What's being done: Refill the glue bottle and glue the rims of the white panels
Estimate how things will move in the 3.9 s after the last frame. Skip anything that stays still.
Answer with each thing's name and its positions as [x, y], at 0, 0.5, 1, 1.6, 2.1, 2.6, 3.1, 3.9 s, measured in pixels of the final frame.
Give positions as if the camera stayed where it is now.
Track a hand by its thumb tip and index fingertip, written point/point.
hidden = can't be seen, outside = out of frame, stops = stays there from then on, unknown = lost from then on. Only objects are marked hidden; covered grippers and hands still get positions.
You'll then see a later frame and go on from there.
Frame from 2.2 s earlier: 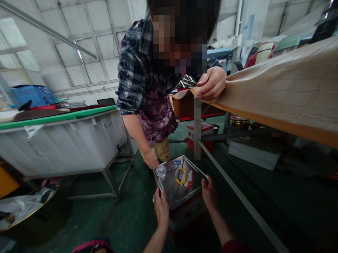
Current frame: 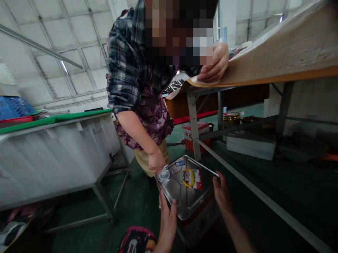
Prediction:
right hand: [215, 175]/[216, 172] [218, 179]/[221, 176] [218, 189]/[223, 185] unknown

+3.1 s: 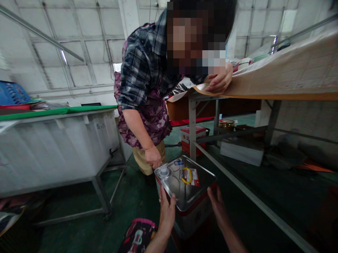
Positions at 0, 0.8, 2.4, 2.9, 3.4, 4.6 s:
square metal glue can with yellow handle: [186, 190] [186, 190] [187, 190] [187, 190] [188, 190] [176, 176]
left hand: [171, 194]/[163, 185] [170, 193]/[163, 184] [171, 193]/[162, 186] [169, 194]/[162, 187] [175, 201]/[177, 193] [160, 167]/[164, 169]
right hand: [210, 187]/[214, 184] [210, 187]/[214, 184] [211, 187]/[216, 184] [211, 187]/[216, 184] [209, 186]/[217, 185] [163, 166]/[160, 167]

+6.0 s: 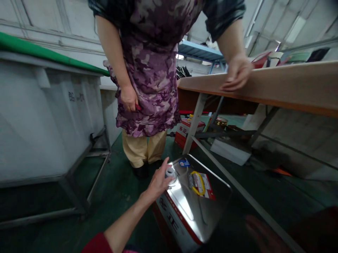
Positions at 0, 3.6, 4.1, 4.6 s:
square metal glue can with yellow handle: [191, 204] hidden hidden [190, 186]

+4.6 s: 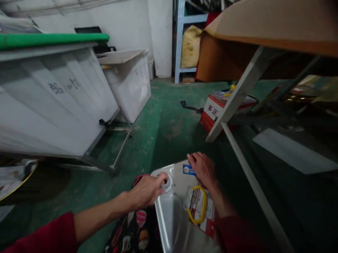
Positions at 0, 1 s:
left hand: [160, 195]/[165, 187] [157, 187]/[163, 173]

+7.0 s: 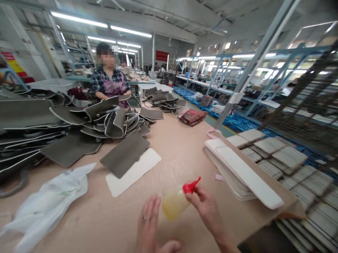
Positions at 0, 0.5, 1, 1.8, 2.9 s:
translucent squeeze glue bottle: [175, 204] outside hidden outside outside
red nozzle cap: [190, 187] outside hidden [226, 250] [243, 226]
right hand: [188, 192]/[186, 189] outside/[142, 246] outside [212, 240]/[195, 235] [234, 203]/[224, 204]

